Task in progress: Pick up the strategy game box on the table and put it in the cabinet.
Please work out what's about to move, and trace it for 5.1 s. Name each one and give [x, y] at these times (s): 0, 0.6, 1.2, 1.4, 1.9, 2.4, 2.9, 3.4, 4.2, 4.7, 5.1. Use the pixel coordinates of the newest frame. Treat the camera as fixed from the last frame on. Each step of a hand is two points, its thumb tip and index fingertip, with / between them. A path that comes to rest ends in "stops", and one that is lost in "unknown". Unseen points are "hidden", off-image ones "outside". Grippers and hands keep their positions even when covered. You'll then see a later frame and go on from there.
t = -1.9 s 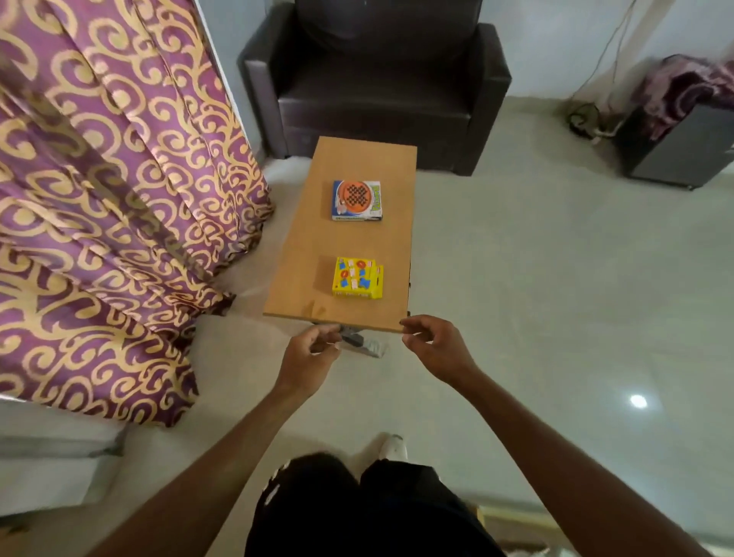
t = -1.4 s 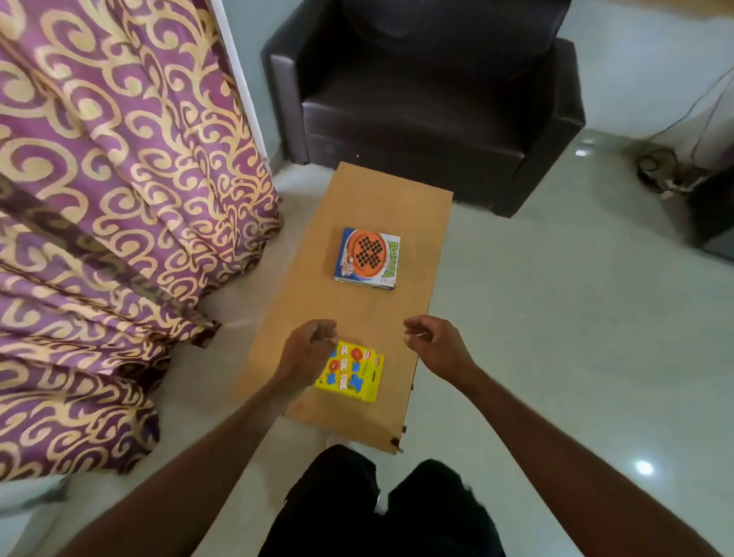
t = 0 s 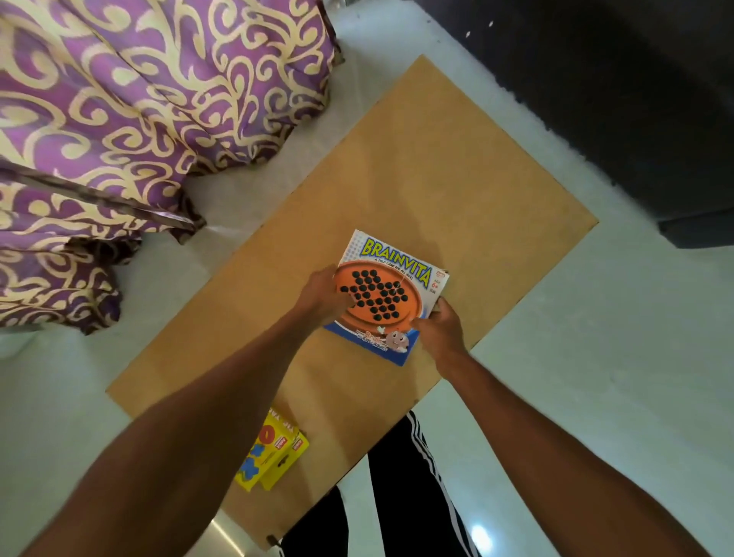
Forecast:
Brainvita game box: [384, 297] [232, 479] outside outside outside outside outside outside outside outside outside
left hand: [350, 302]/[344, 280] [176, 539]/[159, 501] outside outside outside outside outside outside outside outside outside
right hand: [410, 324]/[415, 303] [273, 488]/[268, 431] outside outside outside outside outside outside outside outside outside

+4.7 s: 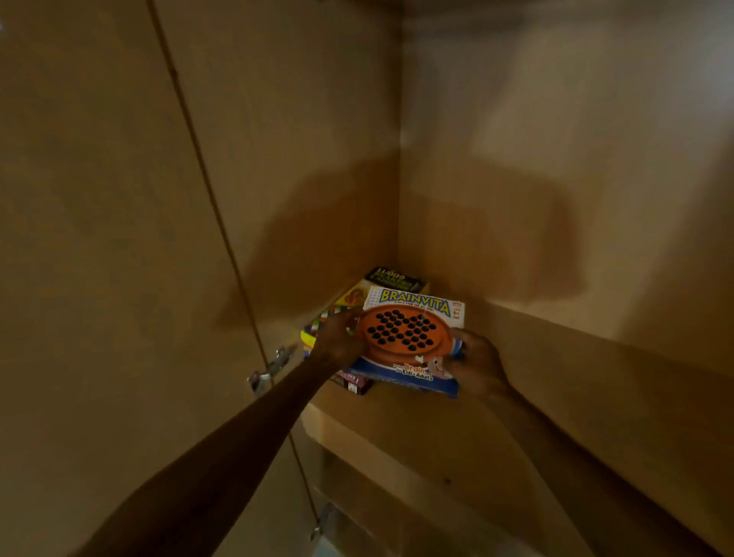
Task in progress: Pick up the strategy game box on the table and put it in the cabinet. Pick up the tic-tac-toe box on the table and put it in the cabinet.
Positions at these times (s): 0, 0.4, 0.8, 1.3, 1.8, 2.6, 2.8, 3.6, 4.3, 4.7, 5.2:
Brainvita game box: [406, 338] [390, 313] [376, 301] [369, 316] stops
left hand: [366, 341]/[371, 319] [353, 342]/[361, 313] [335, 325]/[351, 311] [324, 410]/[321, 394] outside unknown
right hand: [441, 365]/[437, 338] [420, 336]/[417, 329] [387, 337]/[382, 314] [381, 406]/[378, 384] outside unknown

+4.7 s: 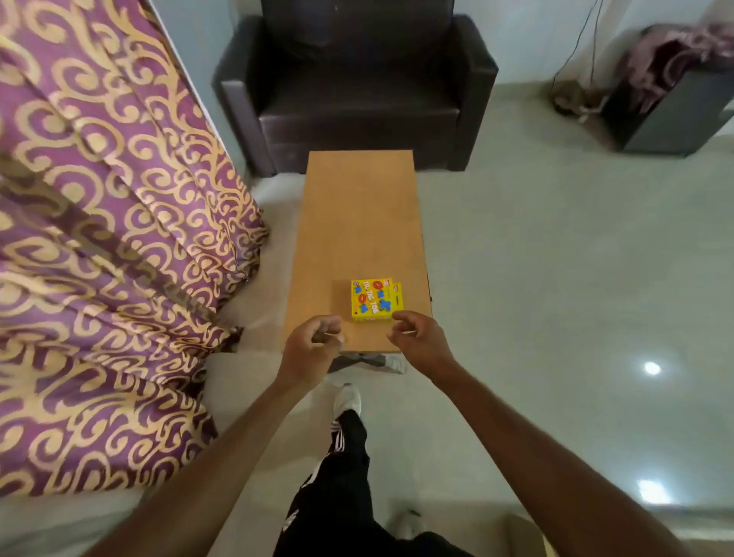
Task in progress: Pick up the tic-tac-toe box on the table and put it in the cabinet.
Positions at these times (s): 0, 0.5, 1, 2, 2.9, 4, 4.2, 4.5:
yellow tic-tac-toe box: [375, 297] [375, 296] [372, 292] [297, 322] hidden hidden hidden hidden
left hand: [339, 339]/[341, 324] [353, 283]/[355, 267] [350, 284]/[355, 281] [303, 356]/[256, 331] unknown
right hand: [390, 334]/[393, 317] [367, 307]/[380, 297] [366, 300]/[379, 290] [331, 320]/[311, 286] unknown

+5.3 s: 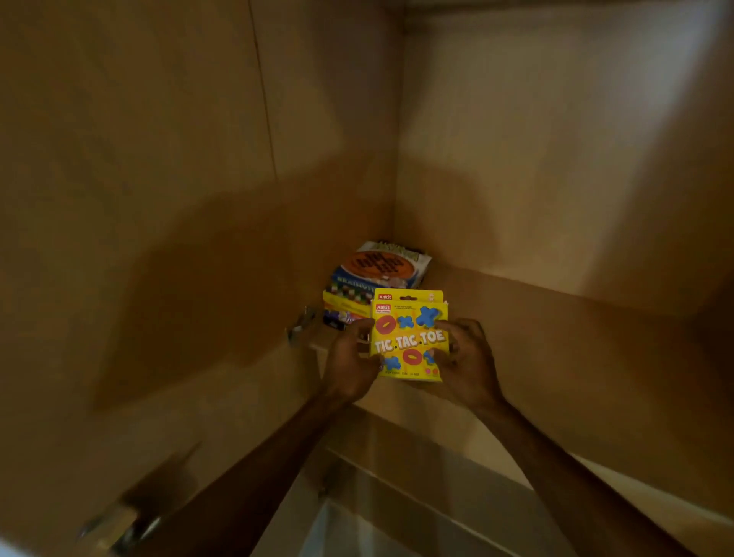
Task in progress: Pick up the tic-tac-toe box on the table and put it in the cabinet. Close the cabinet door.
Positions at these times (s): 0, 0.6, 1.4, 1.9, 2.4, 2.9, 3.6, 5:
yellow tic-tac-toe box: [409, 335] [387, 263] [370, 257] stops
left hand: [381, 359]/[378, 325] [368, 270]/[368, 260] [349, 276]/[351, 258] [376, 345]/[375, 333] [412, 480]/[414, 459] outside unknown
right hand: [431, 353]/[433, 325] [398, 285]/[398, 274] [390, 281]/[382, 263] [418, 341]/[419, 319] [473, 486]/[473, 452] outside unknown

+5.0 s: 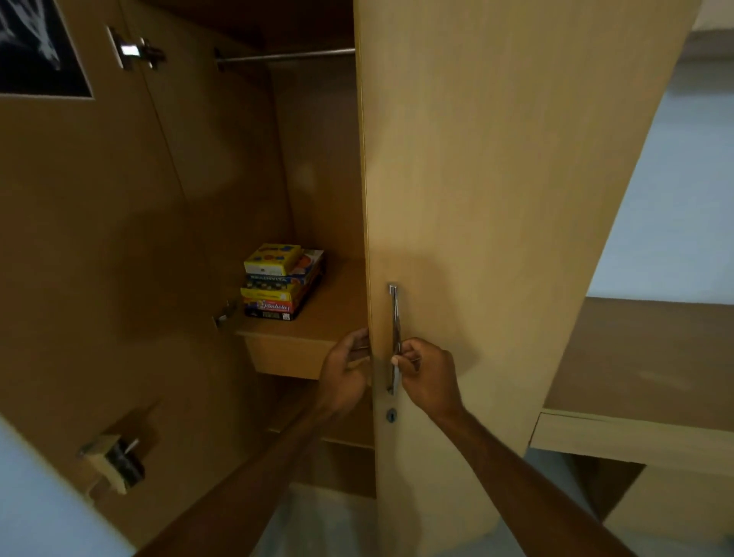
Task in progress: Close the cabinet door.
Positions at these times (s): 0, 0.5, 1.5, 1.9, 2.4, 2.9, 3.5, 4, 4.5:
right wooden cabinet door: [487, 241] [479, 231] [465, 223] [451, 218] stops
left wooden cabinet door: [103, 264] [103, 264] [103, 264] [103, 264] [50, 274] [143, 280] [255, 251] [275, 224] [276, 223]
left hand: [376, 361]/[376, 331] [358, 299]/[365, 283] [335, 305]/[343, 301] [156, 417]/[165, 404] outside [117, 374]/[126, 360] [288, 317]/[292, 311] [341, 276]/[341, 272] [349, 268]/[349, 266]
right hand: [392, 356]/[396, 361] [375, 309]/[381, 316] [378, 320]/[378, 307] [240, 390]/[232, 373] [74, 403]/[77, 378] [143, 412]/[166, 376] [308, 337]/[311, 322] [357, 287]/[380, 263] [364, 275]/[385, 252]

